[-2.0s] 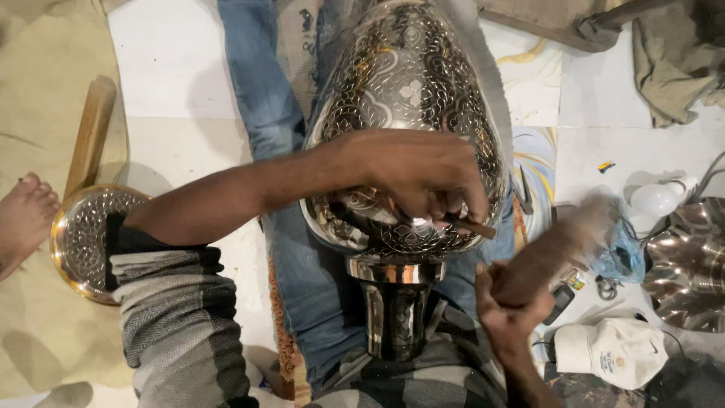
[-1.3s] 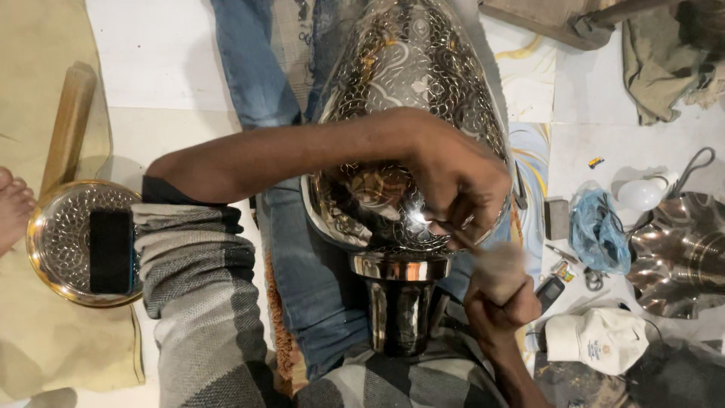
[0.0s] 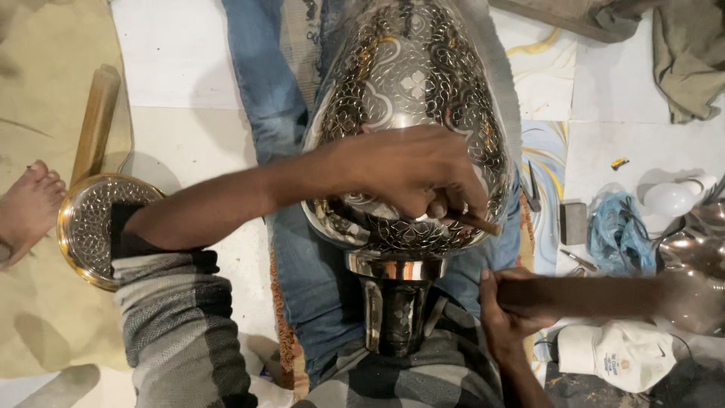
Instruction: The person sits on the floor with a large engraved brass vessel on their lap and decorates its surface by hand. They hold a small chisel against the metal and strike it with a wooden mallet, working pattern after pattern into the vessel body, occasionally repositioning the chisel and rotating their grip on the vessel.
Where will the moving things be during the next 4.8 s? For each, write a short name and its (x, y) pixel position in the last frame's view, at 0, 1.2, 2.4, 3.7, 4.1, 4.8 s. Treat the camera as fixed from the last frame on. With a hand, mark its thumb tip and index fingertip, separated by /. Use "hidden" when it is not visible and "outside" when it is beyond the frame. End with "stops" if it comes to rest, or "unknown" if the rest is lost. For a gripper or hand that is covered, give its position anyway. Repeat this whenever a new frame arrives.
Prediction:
small chisel: (472, 222) (434, 184) (465, 252) (476, 241) (466, 251) (512, 196)
dark wooden mallet stick: (600, 297) (506, 82) (580, 352) (600, 314) (506, 292) (538, 287)
left hand: (457, 210)/(476, 220) (418, 180)/(435, 182) (442, 242)/(472, 251) (441, 223)/(456, 230) (436, 242)/(455, 256) (484, 197)/(532, 197)
right hand: (487, 270)/(499, 274) (532, 177)/(537, 150) (495, 277)/(493, 301) (476, 282)/(500, 280) (478, 279)/(483, 290) (465, 281)/(472, 278)

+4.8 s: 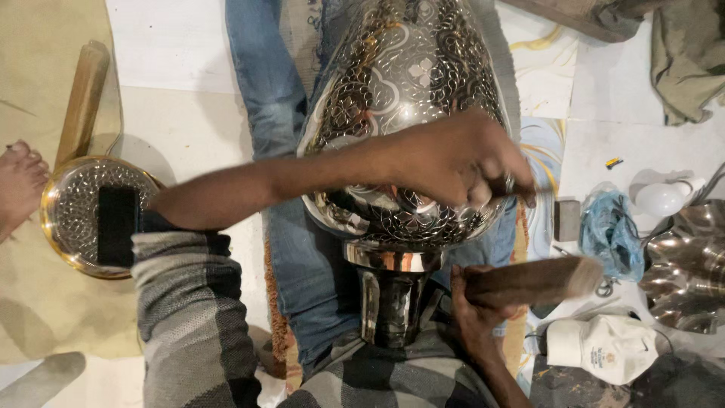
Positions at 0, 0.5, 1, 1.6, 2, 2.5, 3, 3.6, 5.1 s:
small chisel: (512, 190) (425, 150) (389, 147) (415, 159) (437, 160) (471, 196) (473, 210) (482, 202) (476, 166)
dark wooden mallet stick: (530, 282) (520, 177) (452, 52) (411, 103) (454, 109) (608, 204) (560, 246) (563, 257) (517, 129)
left hand: (485, 191)/(532, 193) (410, 161)/(437, 128) (385, 160)/(391, 130) (399, 155)/(424, 146) (421, 165)/(460, 143) (428, 179)/(470, 196) (451, 198)/(471, 222) (437, 198)/(475, 207) (428, 180)/(482, 161)
right hand: (459, 275)/(466, 272) (459, 247)/(474, 231) (488, 159)/(493, 118) (534, 153)/(531, 114) (530, 190)/(532, 159) (501, 246)/(515, 246) (463, 280)/(479, 277) (492, 260)/(512, 259) (524, 220)/(540, 210)

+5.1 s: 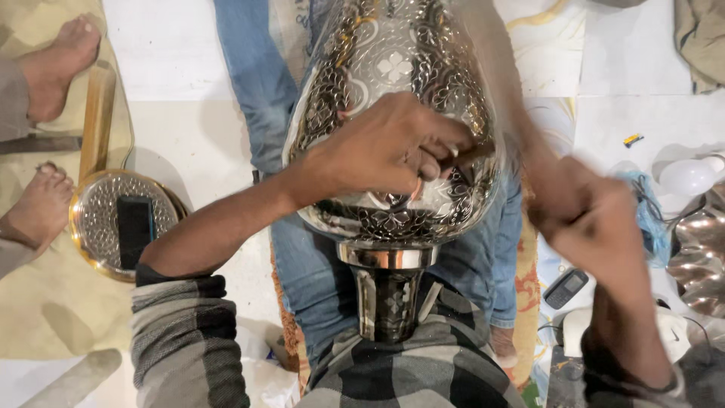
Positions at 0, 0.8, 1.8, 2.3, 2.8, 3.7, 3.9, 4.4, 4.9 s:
small chisel: (467, 156) (480, 206) (523, 193) (490, 157) (441, 143) (480, 181) (482, 202) (470, 172) (431, 152)
dark wooden mallet stick: (515, 113) (546, 231) (653, 269) (570, 164) (565, 140) (625, 200) (599, 242) (636, 152) (477, 111)
left hand: (418, 174)/(472, 151) (432, 186)/(485, 206) (489, 169)/(524, 176) (441, 159)/(496, 155) (424, 161)/(441, 126) (434, 152)/(498, 161) (441, 171)/(479, 191) (424, 178)/(474, 155) (399, 177)/(425, 146)
right hand: (527, 209)/(544, 197) (485, 269)/(499, 276) (530, 263)/(551, 268) (514, 256)/(527, 243) (494, 232)/(511, 215) (516, 240)/(531, 240) (496, 255)/(518, 248) (544, 239)/(556, 236) (575, 192)/(581, 171)

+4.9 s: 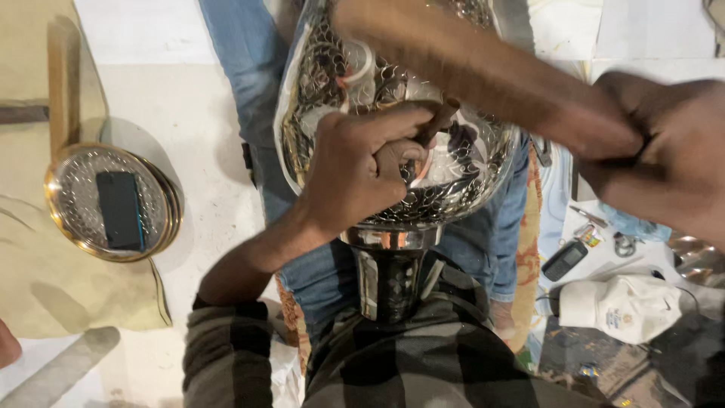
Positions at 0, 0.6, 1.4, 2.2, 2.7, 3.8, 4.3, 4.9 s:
small chisel: (436, 125) (434, 118) (467, 140) (476, 195) (444, 89) (420, 128) (398, 136) (415, 124)
dark wooden mallet stick: (487, 77) (565, 70) (648, 85) (529, 253) (557, 161) (572, 26) (416, 92) (482, 31)
left hand: (402, 151)/(431, 118) (410, 130)/(441, 99) (415, 164)/(465, 131) (445, 159)/(464, 180) (449, 110)/(465, 68) (379, 146)/(431, 99) (374, 139)/(405, 109) (375, 149)/(419, 95)
right hand: (588, 168)/(596, 144) (531, 145)/(539, 121) (539, 171)/(560, 165) (500, 238)/(515, 237) (487, 209)/(503, 202) (531, 143)/(537, 111) (517, 129)/(519, 93) (492, 142)/(505, 116)

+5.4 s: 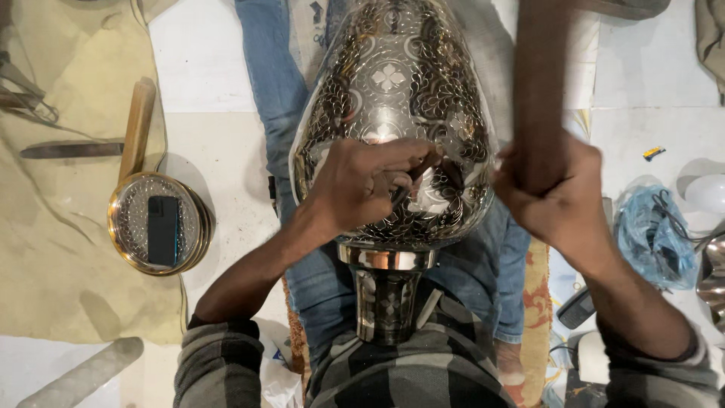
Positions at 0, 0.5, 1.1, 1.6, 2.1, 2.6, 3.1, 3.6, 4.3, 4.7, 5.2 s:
small chisel: (418, 172) (428, 177) (282, 204) (284, 223) hidden hidden hidden hidden (323, 225) (443, 196) (454, 188)
dark wooden mallet stick: (542, 85) (583, 97) (549, 224) (550, 219) (540, 249) (540, 249) (540, 249) (540, 249) (542, 222) (545, 231) (516, 243)
left hand: (383, 185)/(430, 147) (387, 181)/(433, 169) (285, 198)/(275, 187) (290, 219)/(288, 209) (360, 229)/(379, 218) (350, 232)/(391, 229) (352, 245)/(351, 237) (362, 255)/(366, 236) (316, 229)/(331, 226) (437, 197)/(469, 187) (426, 187)/(475, 184)
right hand: (510, 190)/(522, 172) (516, 190)/(533, 184) (521, 265)/(545, 260) (525, 256)/(545, 223) (431, 275)/(441, 234) (384, 263)/(422, 230) (396, 274)/(402, 242) (404, 274)/(408, 245) (519, 242)/(538, 228) (531, 264)/(543, 257) (446, 255)/(458, 249)

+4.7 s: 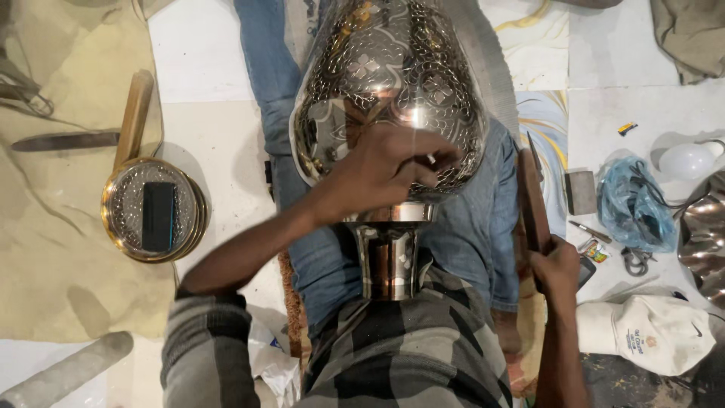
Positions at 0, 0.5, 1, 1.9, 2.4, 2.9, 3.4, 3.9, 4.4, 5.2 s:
small chisel: (436, 162) (446, 158) (442, 191) (432, 195) (423, 154) (408, 155) (390, 175) (380, 197) (380, 183) (379, 188)
dark wooden mallet stick: (534, 210) (506, 208) (493, 215) (488, 227) (541, 144) (483, 81) (380, 136) (359, 182) (358, 154) (362, 161)
left hand: (430, 164)/(460, 151) (419, 159)/(465, 152) (426, 177)/(446, 194) (416, 178)/(437, 192) (398, 161)/(437, 150) (387, 170)/(406, 138) (384, 178)/(391, 150) (390, 187)/(384, 171) (383, 173)/(386, 157) (384, 170)/(391, 154)
right hand: (522, 249)/(533, 242) (440, 237)/(452, 232) (436, 224)/(446, 222) (448, 216)/(468, 209) (498, 213)/(508, 199) (520, 192)/(530, 162) (517, 182)/(520, 142) (468, 181)/(464, 149) (483, 172)/(477, 141) (483, 181)/(481, 153)

